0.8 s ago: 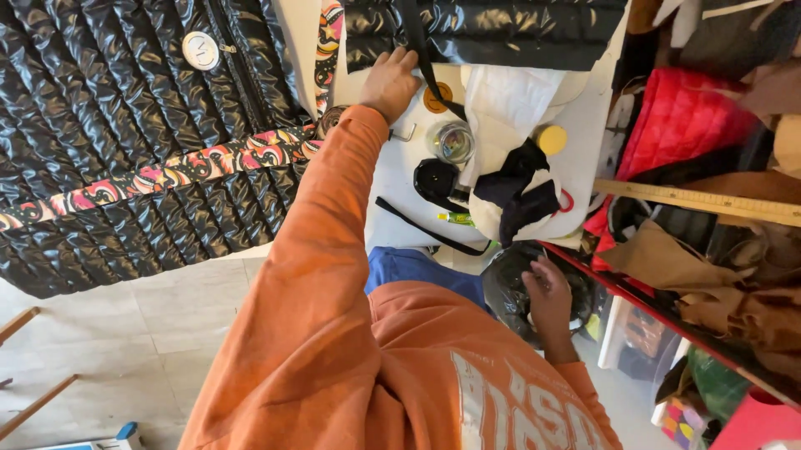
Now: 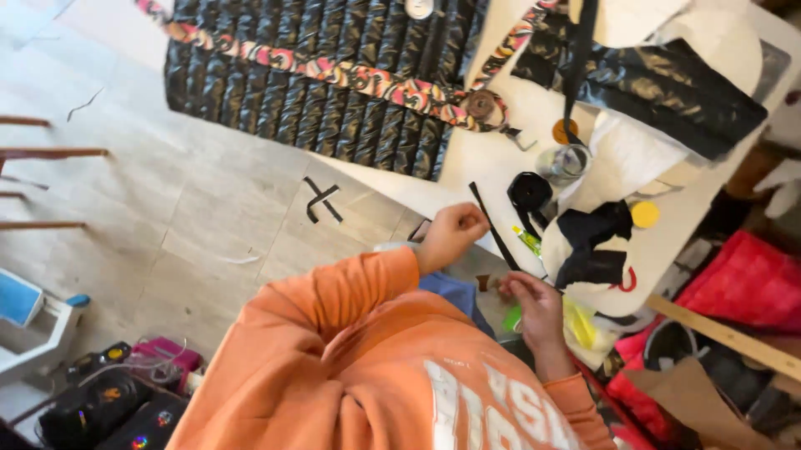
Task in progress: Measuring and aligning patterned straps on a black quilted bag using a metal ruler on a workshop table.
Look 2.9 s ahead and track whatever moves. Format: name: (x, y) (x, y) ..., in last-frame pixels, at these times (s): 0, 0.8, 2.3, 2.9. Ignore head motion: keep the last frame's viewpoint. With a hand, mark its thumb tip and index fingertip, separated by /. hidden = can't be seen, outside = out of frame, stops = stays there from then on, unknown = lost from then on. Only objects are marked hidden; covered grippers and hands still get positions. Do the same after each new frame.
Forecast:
left hand: (487, 229)/(486, 225) (305, 209)/(307, 214) (177, 80)/(189, 82) (265, 109)/(280, 111)
right hand: (513, 282)/(512, 274) (381, 205)/(382, 204) (294, 153)/(294, 157) (464, 173)/(464, 174)

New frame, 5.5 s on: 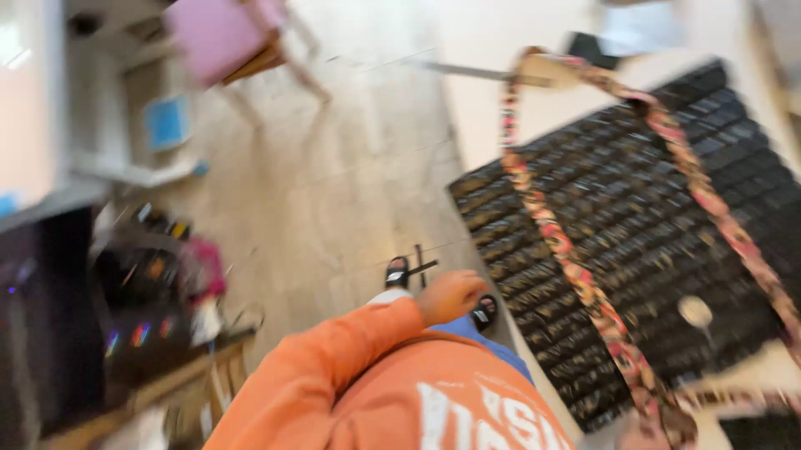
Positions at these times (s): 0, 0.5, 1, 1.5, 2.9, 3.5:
left hand: (477, 293)/(484, 293) (512, 309)/(518, 318) (586, 399)/(593, 403) (605, 421)/(604, 430) outside outside
right hand: (635, 408)/(650, 401) (566, 374)/(573, 368) (598, 412)/(609, 412) outside outside outside

